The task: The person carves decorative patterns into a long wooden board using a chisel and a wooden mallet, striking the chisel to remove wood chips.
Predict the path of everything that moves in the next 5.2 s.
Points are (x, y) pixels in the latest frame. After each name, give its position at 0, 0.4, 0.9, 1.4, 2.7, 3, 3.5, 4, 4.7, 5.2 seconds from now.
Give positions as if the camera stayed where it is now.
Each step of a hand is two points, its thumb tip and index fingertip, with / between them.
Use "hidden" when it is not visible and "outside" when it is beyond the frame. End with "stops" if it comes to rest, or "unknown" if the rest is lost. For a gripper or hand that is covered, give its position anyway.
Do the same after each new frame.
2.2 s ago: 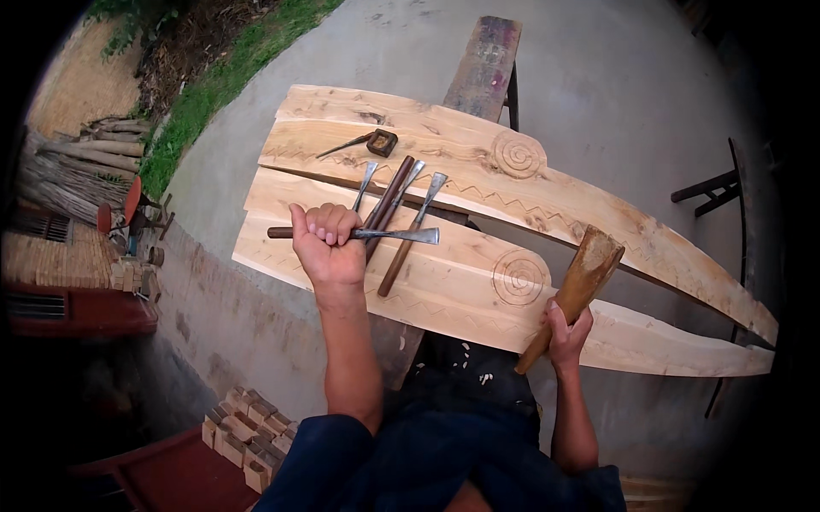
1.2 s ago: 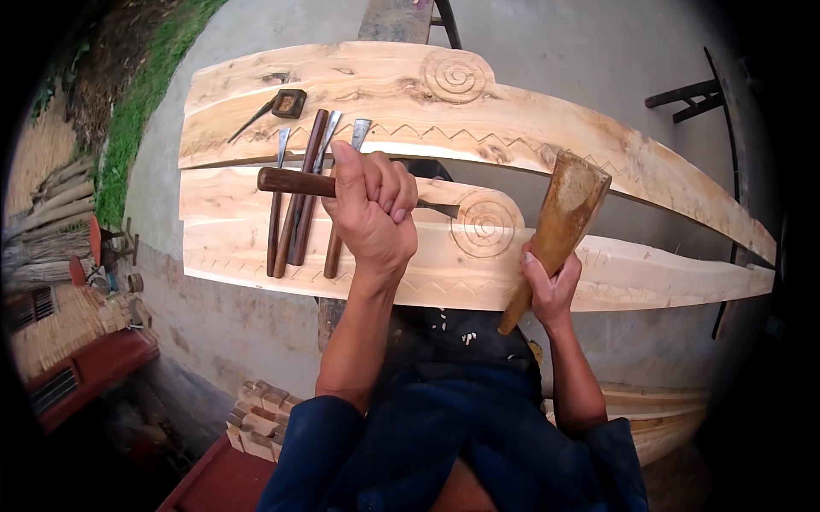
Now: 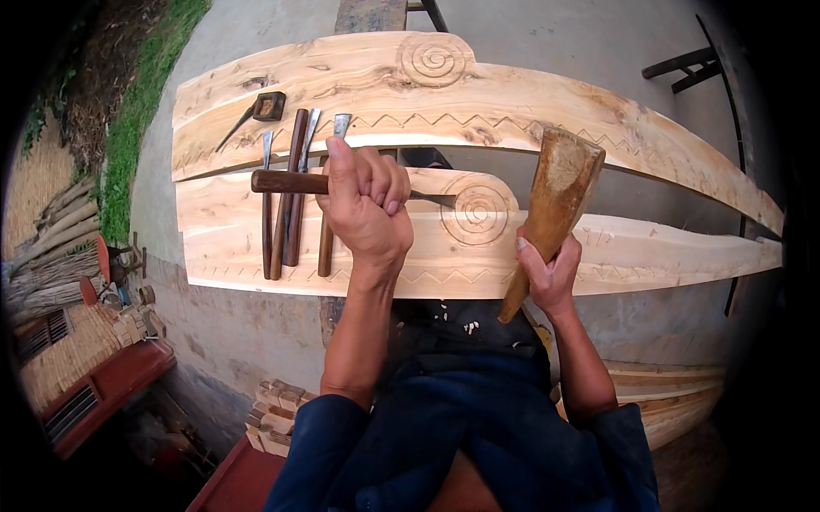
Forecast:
chisel with dark wooden handle: (361, 188) (363, 188) (402, 171) (453, 165) (489, 161) (478, 162) (425, 169) (350, 203) (356, 199) (368, 194)
wooden mallet: (555, 211) (554, 211) (594, 190) (556, 137) hidden (697, 69) (711, 165) (561, 222) stops
left hand: (317, 143)/(358, 193) (325, 141)/(362, 194) (437, 129)/(431, 184) (487, 137)/(476, 167) (548, 157)/(504, 195) (529, 147)/(493, 182) (476, 138)/(442, 196) (350, 147)/(368, 213) (350, 146)/(369, 204) (382, 141)/(393, 204)
right hand: (520, 242)/(527, 236) (520, 242)/(528, 234) (541, 232)/(547, 216) (625, 154)/(576, 62) unknown

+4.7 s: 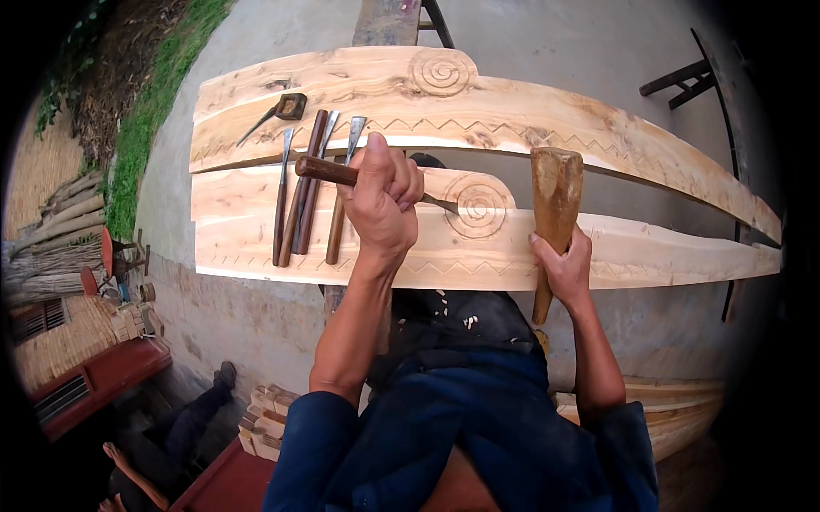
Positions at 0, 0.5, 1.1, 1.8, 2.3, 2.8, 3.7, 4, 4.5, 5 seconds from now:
chisel with dark wooden handle: (372, 182) (382, 176) (453, 152) (454, 159) (464, 166) (413, 164) (404, 182) (464, 184) (486, 186) (490, 186)
wooden mallet: (555, 218) (554, 219) (718, 76) (540, 97) hidden (620, 183) (551, 218) (555, 216) (784, 311) (610, 164)
left hand: (369, 135)/(382, 188) (397, 131)/(403, 187) (496, 129)/(466, 177) (503, 145)/(468, 185) (513, 149)/(469, 190) (452, 130)/(433, 184) (420, 145)/(419, 195) (514, 176)/(469, 207) (534, 183)/(492, 206) (532, 184)/(501, 204)
right hand: (537, 236)/(542, 236) (537, 236)/(543, 235) (647, 117)/(655, 88) (631, 91)/(633, 48) unknown

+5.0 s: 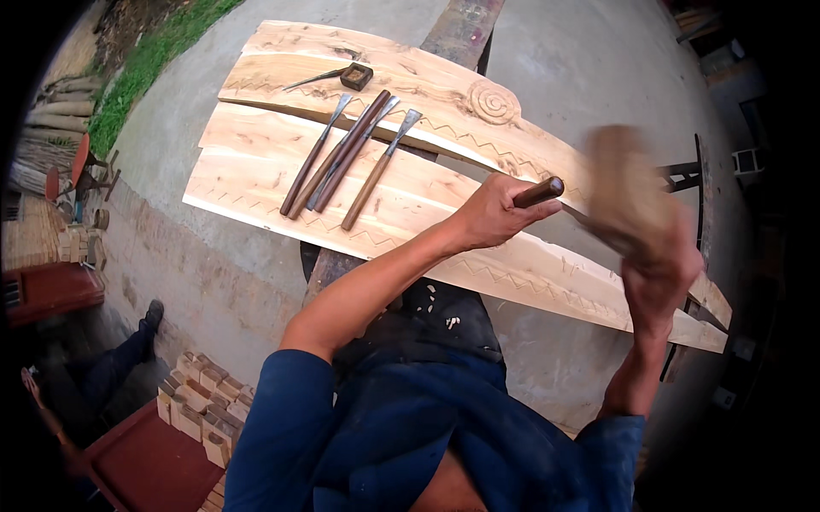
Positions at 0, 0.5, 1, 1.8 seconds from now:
chisel with dark wooden handle: (523, 200) (518, 194) (481, 167) (488, 170)
wooden mallet: (628, 198) (617, 190) (564, 259) (555, 256)
left hand: (557, 207)/(525, 217) (553, 200)/(517, 212) (511, 146)/(491, 184) (524, 155)/(500, 188)
right hand: (646, 225)/(656, 212) (628, 209)/(632, 198) (545, 259)/(544, 264) (537, 259)/(541, 264)

